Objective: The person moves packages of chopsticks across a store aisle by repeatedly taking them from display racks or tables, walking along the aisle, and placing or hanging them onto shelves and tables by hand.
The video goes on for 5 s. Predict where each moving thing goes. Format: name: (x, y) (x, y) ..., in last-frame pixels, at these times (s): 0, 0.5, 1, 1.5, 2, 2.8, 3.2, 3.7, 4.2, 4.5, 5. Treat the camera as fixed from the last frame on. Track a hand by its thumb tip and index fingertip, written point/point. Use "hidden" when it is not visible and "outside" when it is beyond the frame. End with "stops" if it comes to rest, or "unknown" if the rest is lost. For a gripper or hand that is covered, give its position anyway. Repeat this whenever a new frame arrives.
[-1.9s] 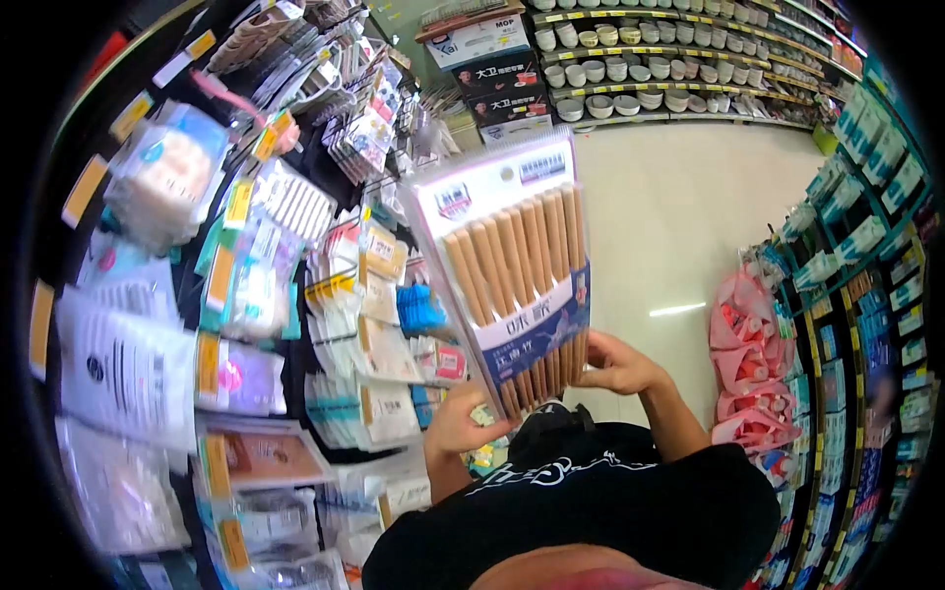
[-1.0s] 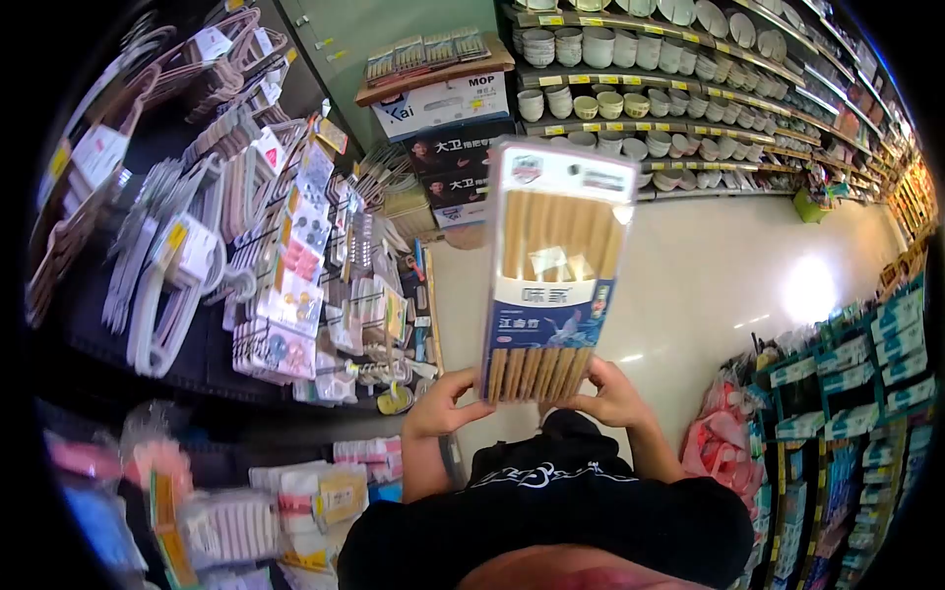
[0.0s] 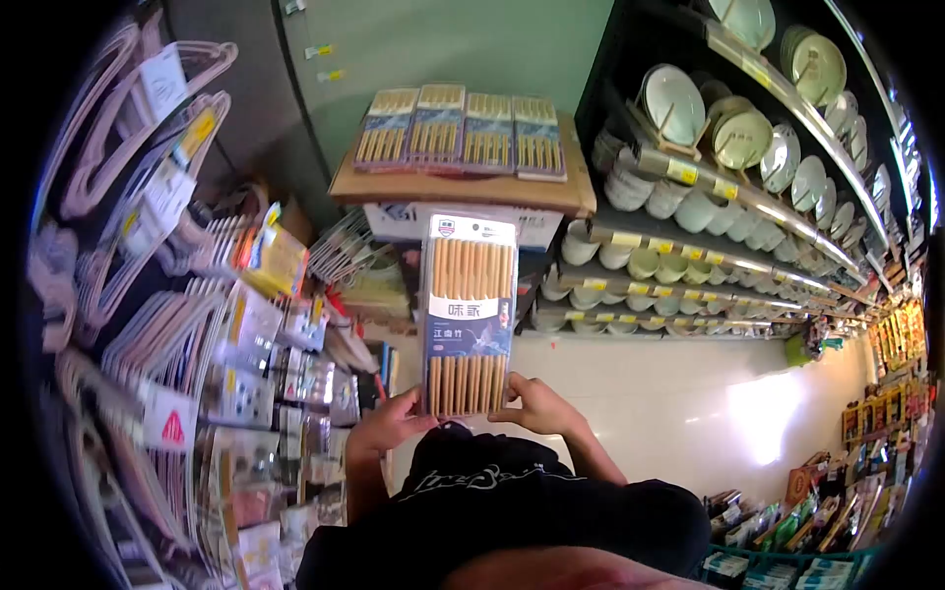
pack of bamboo chopsticks: (470, 314) (516, 133) (487, 132) (483, 132) (483, 132) (483, 132) hidden hidden hidden hidden hidden
left hand: (436, 421)/(446, 391) (476, 173)/(483, 162) (469, 150)/(472, 154) (514, 176)/(504, 173) (578, 417)/(558, 407) outside outside outside unknown
right hand: (493, 416)/(499, 391) (519, 188)/(524, 170) (512, 155)/(518, 138) (524, 152)/(523, 135) (547, 357)/(506, 329) outside outside unknown

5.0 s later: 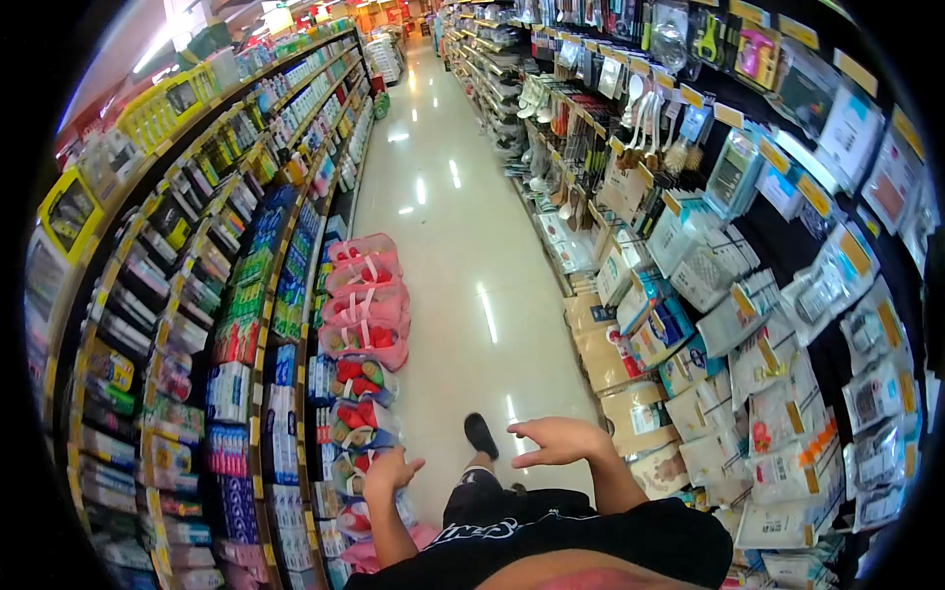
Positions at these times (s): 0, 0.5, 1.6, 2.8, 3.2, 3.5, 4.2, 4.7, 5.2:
pack of bamboo chopsticks: hidden hidden hidden (563, 51) (563, 51) (563, 51) (564, 54) (552, 50) (523, 45)
left hand: (421, 459)/(402, 449) (454, 257)/(445, 248) (486, 142)/(484, 143) (487, 75)/(487, 76) (502, 62)/(504, 62) (529, 51)/(535, 49) (550, 60)/(559, 58) (538, 60)/(545, 57) (507, 58)/(516, 55)
right hand: (518, 477)/(515, 441) (456, 271)/(458, 263) (487, 125)/(488, 130) (488, 73)/(489, 75) (507, 62)/(507, 64) (525, 58)/(531, 58) (553, 65)/(559, 67) (535, 63)/(540, 60) (506, 63)/(511, 60)

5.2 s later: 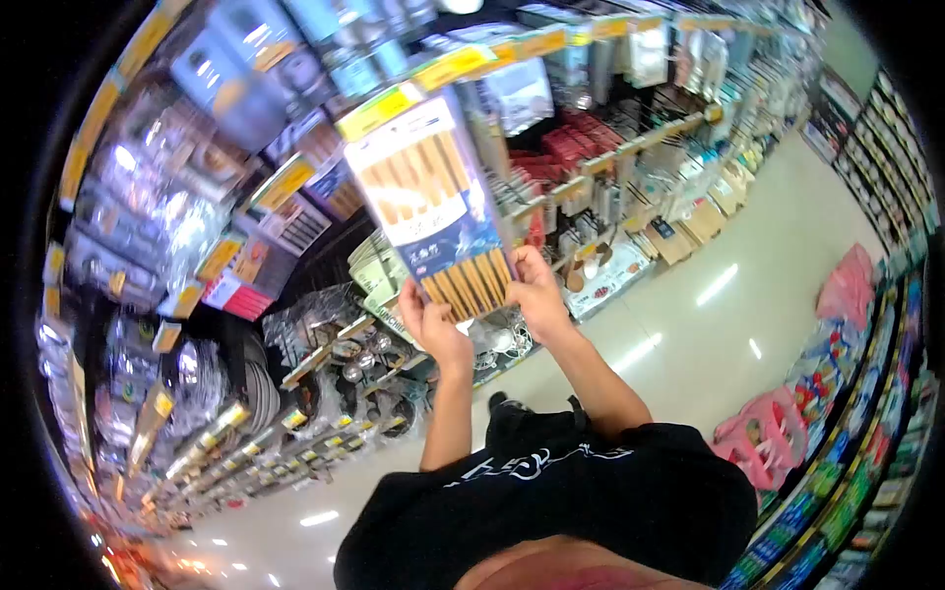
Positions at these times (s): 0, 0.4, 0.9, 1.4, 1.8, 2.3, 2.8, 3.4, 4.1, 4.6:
pack of bamboo chopsticks: (428, 206) (662, 246) (818, 318) (853, 265) (860, 225) (880, 231) (891, 179) (859, 132) (844, 110) (842, 94)
left hand: (443, 302)/(417, 272) (654, 342)/(639, 298) (777, 353)/(791, 328) (827, 294)/(828, 292) (852, 265)/(849, 263) (871, 230)/(870, 231) (881, 186)/(882, 187) (856, 140)/(856, 141) (837, 113)/(838, 115) (834, 92)/(834, 93)
right hand: (505, 290)/(506, 264) (712, 319)/(713, 312) (821, 360)/(815, 367) (862, 303)/(856, 306) (876, 249)/(872, 254) (885, 254)/(882, 251) (899, 200)/(898, 198) (869, 152)/(869, 148) (853, 119)/(854, 119) (847, 100)/(848, 101)

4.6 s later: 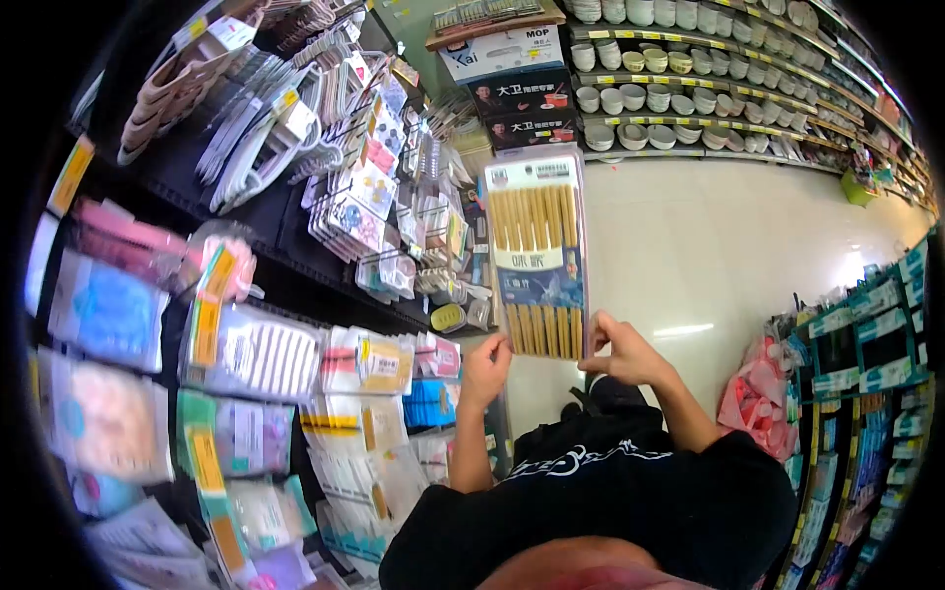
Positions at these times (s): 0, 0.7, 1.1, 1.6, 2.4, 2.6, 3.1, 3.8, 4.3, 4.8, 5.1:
pack of bamboo chopsticks: (536, 257) (498, 84) (513, 97) (538, 15) (526, 5) (524, 6) (521, 4) (521, 4) hidden hidden hidden
left hand: (505, 345)/(508, 341) (485, 121)/(486, 127) (501, 125)/(507, 125) (512, 27)/(517, 24) (519, 7)/(516, 8) (517, 9)/(514, 10) (529, 45)/(520, 50) (613, 153)/(610, 166) (685, 319)/(688, 342) (741, 435)/(738, 437) (757, 553)/(761, 559)
right hand: (584, 365)/(592, 341) (538, 108)/(541, 100) (541, 104)/(545, 98) (542, 20)/(542, 14) (543, 3)/(542, 2) (541, 5)/(540, 3) (537, 5)/outside (618, 147)/(611, 166) (688, 310)/(685, 350) (739, 448)/(736, 460) (728, 577)/(714, 588)

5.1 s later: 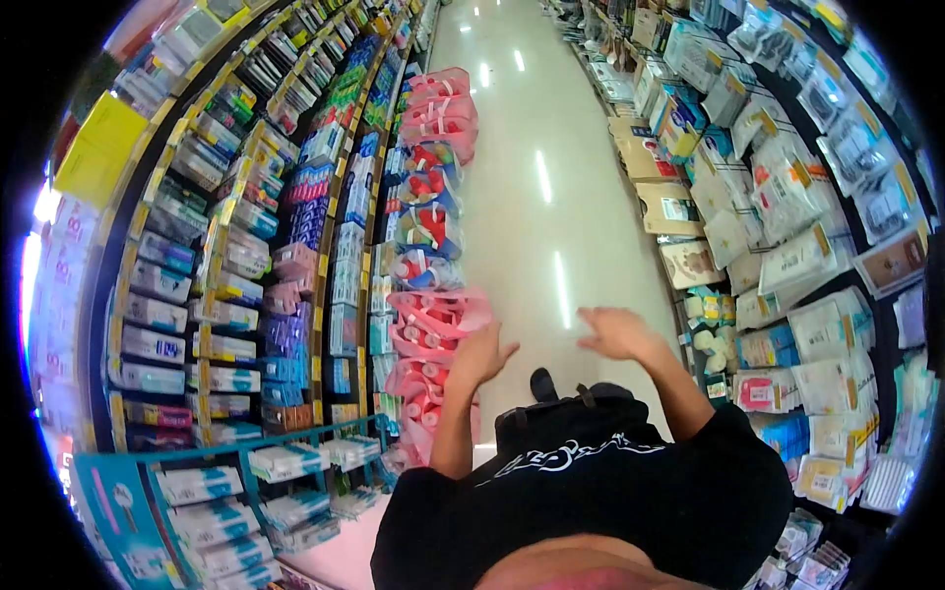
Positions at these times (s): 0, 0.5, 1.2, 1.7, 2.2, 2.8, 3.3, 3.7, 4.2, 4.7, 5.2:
left hand: (517, 350)/(497, 330) (551, 217)/(543, 214) (532, 78)/(526, 87) outside outside outside outside outside outside outside outside
right hand: (584, 347)/(591, 325) (609, 184)/(621, 180) (563, 64)/(570, 68) (543, 13)/(547, 15) outside outside outside outside outside outside outside

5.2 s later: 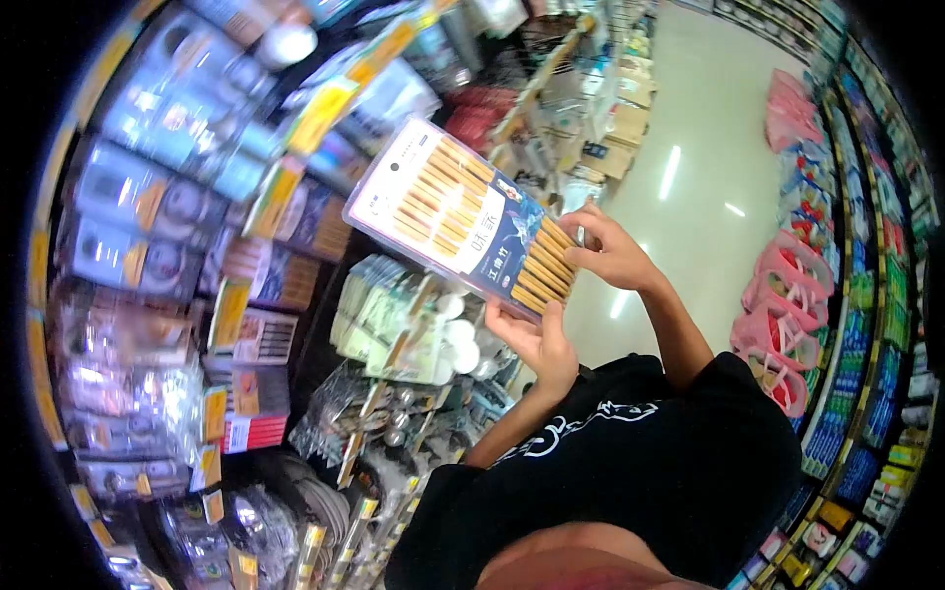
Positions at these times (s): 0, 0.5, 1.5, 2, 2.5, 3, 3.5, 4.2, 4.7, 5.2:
pack of bamboo chopsticks: (465, 221) (726, 211) (740, 29) outside outside outside outside outside outside outside
left hand: (552, 301)/(500, 287) (698, 239)/(690, 224) (732, 39)/(727, 36) outside outside outside outside outside outside outside
right hand: (570, 257)/(562, 230) (742, 266)/(742, 258) (753, 62)/(754, 58) (745, 5)/(744, 4) outside outside outside outside outside outside

